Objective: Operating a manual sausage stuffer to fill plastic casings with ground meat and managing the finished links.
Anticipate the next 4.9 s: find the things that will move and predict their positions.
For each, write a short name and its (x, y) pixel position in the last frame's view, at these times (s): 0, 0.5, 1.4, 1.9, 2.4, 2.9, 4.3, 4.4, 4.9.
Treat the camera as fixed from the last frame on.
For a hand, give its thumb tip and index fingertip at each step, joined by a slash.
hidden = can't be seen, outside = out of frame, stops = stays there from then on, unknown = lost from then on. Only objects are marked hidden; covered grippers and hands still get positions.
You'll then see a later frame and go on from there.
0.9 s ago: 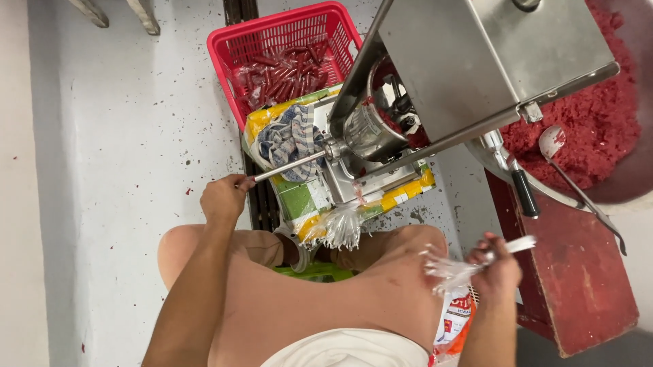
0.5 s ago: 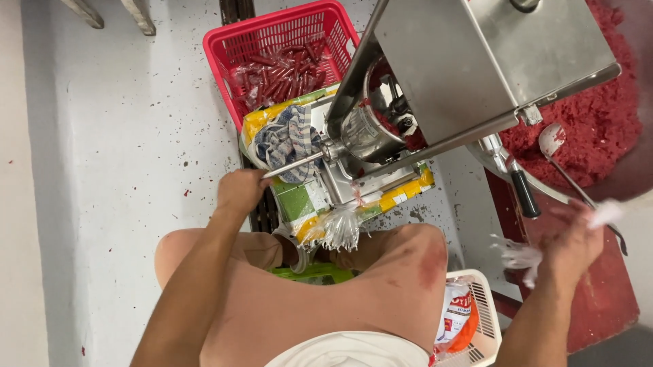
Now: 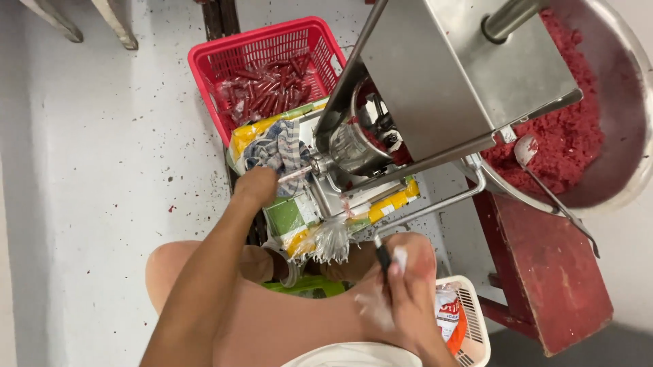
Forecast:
crank with black grip: (385, 261) (561, 325) (597, 321) (449, 218) (435, 224) stops
bunch of clear plastic casings: (386, 287) (496, 332) (509, 345) (430, 263) (329, 269) (326, 289) (414, 279) (427, 270) (433, 270)
single clear plastic casing: (289, 176) (279, 180) (245, 196) hidden hidden hidden hidden hidden hidden
left hand: (270, 187)/(273, 192) (268, 188)/(267, 189) (251, 196)/(247, 201) (233, 194)/(230, 201) (330, 241)/(328, 227) (311, 256)/(314, 247) (238, 202)/(231, 197) stops
right hand: (395, 264)/(385, 279) (597, 350)/outside outside/(558, 310) (416, 250)/(414, 253) (318, 261)/(313, 252) (312, 260)/(309, 265) (433, 248)/(426, 247) (449, 243)/(443, 242) (455, 243)/(449, 243)

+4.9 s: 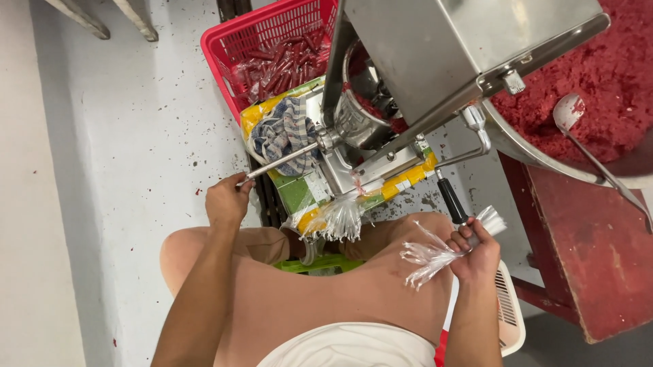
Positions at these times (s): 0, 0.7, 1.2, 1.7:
crank with black grip: (451, 200) (447, 193) (439, 199) (438, 201)
bunch of clear plastic casings: (451, 250) (454, 227) (435, 238) (432, 241)
single clear plastic casing: (245, 180) (263, 170) (253, 177) (238, 187)
left hand: (248, 185)/(242, 177) (264, 181)/(260, 164) (248, 184)/(248, 180) (239, 183)/(243, 180)
right hand: (477, 221)/(470, 220) (453, 198)/(446, 205) (446, 203)/(434, 221) (447, 204)/(433, 213)

